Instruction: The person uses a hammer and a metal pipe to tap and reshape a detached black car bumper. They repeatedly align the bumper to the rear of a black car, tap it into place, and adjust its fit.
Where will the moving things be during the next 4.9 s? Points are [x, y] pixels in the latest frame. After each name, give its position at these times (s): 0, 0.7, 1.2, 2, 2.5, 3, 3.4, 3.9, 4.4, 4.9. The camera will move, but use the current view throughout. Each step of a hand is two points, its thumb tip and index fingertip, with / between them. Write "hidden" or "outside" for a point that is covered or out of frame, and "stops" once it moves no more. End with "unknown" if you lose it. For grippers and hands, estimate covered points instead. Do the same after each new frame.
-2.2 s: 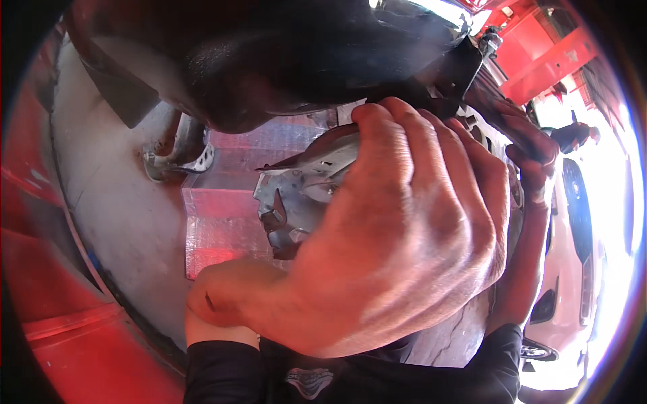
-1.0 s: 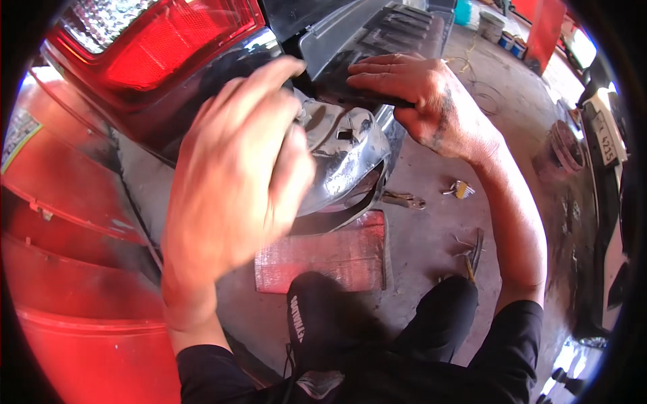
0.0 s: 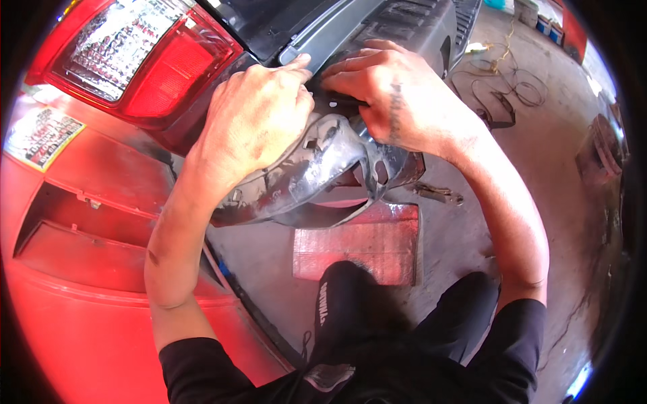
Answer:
black car rear bumper: [349, 151] [367, 153] [372, 146] [359, 141] [359, 148] [387, 110] [384, 118] [365, 118] [368, 119] [388, 97]
left hand: [296, 89]/[298, 76] [300, 78]/[296, 64] [308, 75]/[297, 76] [301, 85]/[292, 86] [306, 77]/[299, 70] [309, 78]/[286, 88] [323, 69]/[313, 75] [311, 76]/[303, 81] [347, 83]/[313, 41] [343, 101]/[316, 70]
right hand: [362, 103]/[354, 92] [349, 105]/[343, 96] [351, 79]/[340, 55] [358, 112]/[353, 74] [338, 123]/[338, 66] [348, 129]/[360, 71] [352, 137]/[372, 82] [433, 49]/[423, 20] [384, 126]/[414, 89] [370, 160]/[400, 115]

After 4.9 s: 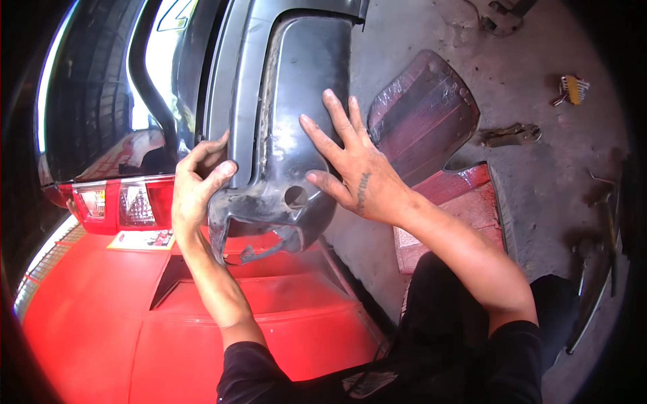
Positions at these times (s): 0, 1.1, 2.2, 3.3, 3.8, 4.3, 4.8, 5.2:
black car rear bumper: [291, 111] [300, 106] [299, 97] [299, 125] [314, 112] [300, 118] [300, 115] [296, 121]
left hand: [237, 164]/[230, 143] [232, 160]/[224, 144] [219, 165]/[212, 148] [215, 163]/[213, 141] [225, 243]/[230, 219] [224, 246]/[242, 225] [224, 256]/[246, 233] [234, 251]/[250, 238]
right hand: [314, 176]/[307, 120] [331, 394]/[352, 299] [332, 142]/[350, 120] [373, 99]/[366, 105] [379, 41]/[363, 46] [346, 41]/[340, 51] [353, 52]/[352, 66] [353, 35]/[347, 44]

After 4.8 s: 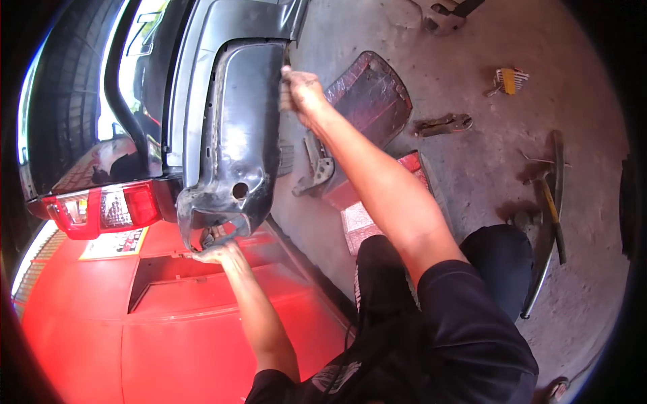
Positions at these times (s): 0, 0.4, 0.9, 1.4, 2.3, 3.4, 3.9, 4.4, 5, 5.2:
black car rear bumper: [243, 121] [240, 127] [239, 124] [243, 127] [247, 134] [222, 170] [248, 142] [250, 134] [261, 126] [266, 138]
black bumper corner cover: hidden hidden hidden hidden hidden [285, 198] [285, 198] [285, 198] [285, 198] [290, 185]
left hand: [187, 249]/[204, 227] [195, 244]/[208, 231] [196, 243]/[207, 231] [201, 242]/[211, 236] [196, 245]/[213, 231] [273, 239]/[276, 230] [210, 398]/[207, 397] outside [311, 217]/[315, 210] [323, 185]/[314, 175]
right hand: [287, 64]/[285, 77] [288, 49]/[283, 56] [283, 59]/[278, 72] [281, 66]/[277, 72] [278, 83]/[272, 84] [232, 181]/[211, 150] [247, 153]/[221, 112] [254, 145]/[220, 118] [258, 135]/[233, 106] [286, 149]/[274, 120]

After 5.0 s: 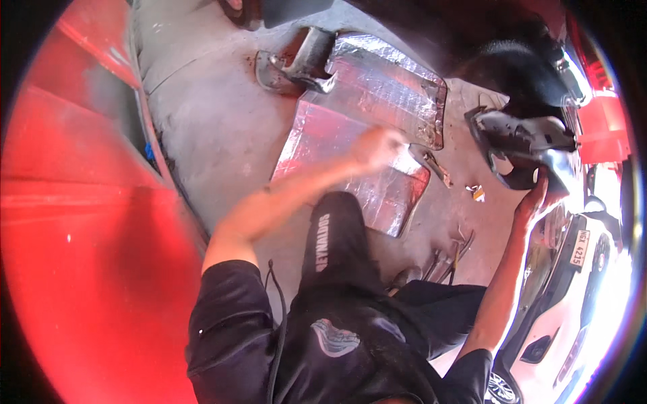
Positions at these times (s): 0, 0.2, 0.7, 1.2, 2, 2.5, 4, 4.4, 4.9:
black car rear bumper: [531, 146] [536, 169] [529, 171] [562, 122] stops
black bumper corner cover: [298, 66] [305, 60] [343, 82] [382, 250] [533, 173] [534, 150] [487, 119] [514, 144] [526, 151]
left hand: [400, 157]/[397, 151] [316, 95]/[322, 78] [301, 99]/[305, 86] [306, 266]/[318, 208] [499, 193]/[483, 104] [500, 123]/[474, 57] [517, 160]/[512, 95] [500, 136]/[491, 71] [519, 137]/[500, 71]
right hand: [542, 171]/[561, 174] [537, 194]/[547, 187] [526, 197]/[539, 188] [427, 232]/[418, 224] [548, 163]/[535, 146] [543, 151]/[533, 138] unknown

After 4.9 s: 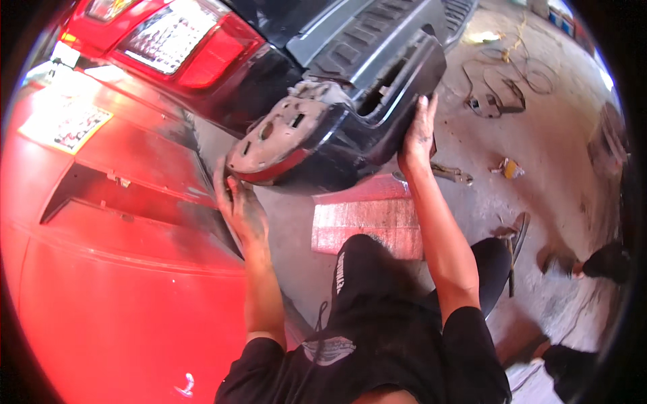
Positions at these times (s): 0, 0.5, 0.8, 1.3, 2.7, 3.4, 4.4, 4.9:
black bumper corner cover: [334, 131] [336, 132] [338, 137] [337, 135] [346, 142] [338, 132] [412, 237] [351, 248]
left hand: [230, 178]/[224, 156] [233, 170]/[229, 151] [233, 171]/[230, 150] [233, 170]/[230, 149] [229, 176]/[246, 155] [229, 183]/[222, 161] [350, 279]/[330, 226] [331, 287]/[317, 273]
right hand: [426, 98]/[431, 95] [438, 101]/[438, 95] [440, 101]/[439, 97] [442, 101]/[438, 96] [441, 106]/[442, 98] [424, 99]/[430, 94] [455, 192]/[433, 188] [408, 243]/[404, 239]

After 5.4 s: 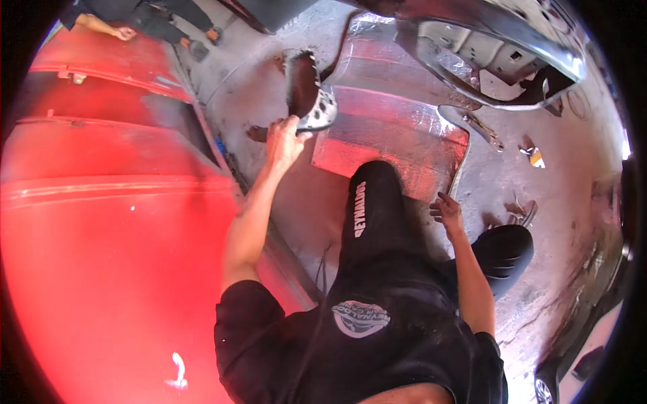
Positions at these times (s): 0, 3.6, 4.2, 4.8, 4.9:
black car rear bumper: [500, 56] hidden [556, 98] [442, 36] [442, 36]
black bumper corner cover: [308, 101] [283, 104] stops
silver foil sunshade mat: [394, 116] [391, 160] [400, 137] [411, 152] [411, 152]
left hand: [309, 135]/[296, 125] [336, 248]/[348, 240] [334, 117]/[330, 113] [383, 133]/[384, 118] [399, 148]/[405, 141]

